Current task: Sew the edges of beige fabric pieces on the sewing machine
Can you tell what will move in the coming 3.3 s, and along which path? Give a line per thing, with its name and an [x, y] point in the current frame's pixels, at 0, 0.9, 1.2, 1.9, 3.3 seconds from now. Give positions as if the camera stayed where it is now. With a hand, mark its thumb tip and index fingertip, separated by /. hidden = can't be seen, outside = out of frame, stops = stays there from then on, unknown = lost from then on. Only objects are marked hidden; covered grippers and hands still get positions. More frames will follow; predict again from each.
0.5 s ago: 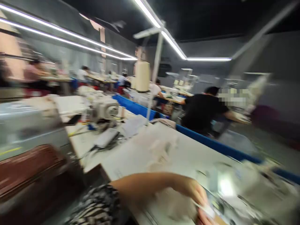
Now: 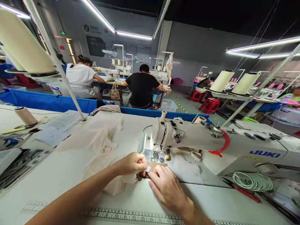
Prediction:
left hand: [147, 168]/[145, 168] [147, 164]/[144, 165] [147, 163]/[144, 165] [142, 163]/[144, 164] [150, 169]/[149, 168]
right hand: [153, 179]/[153, 179] [154, 176]/[157, 179] [156, 176]/[157, 178] [154, 176]/[153, 174] [163, 162]/[162, 165]

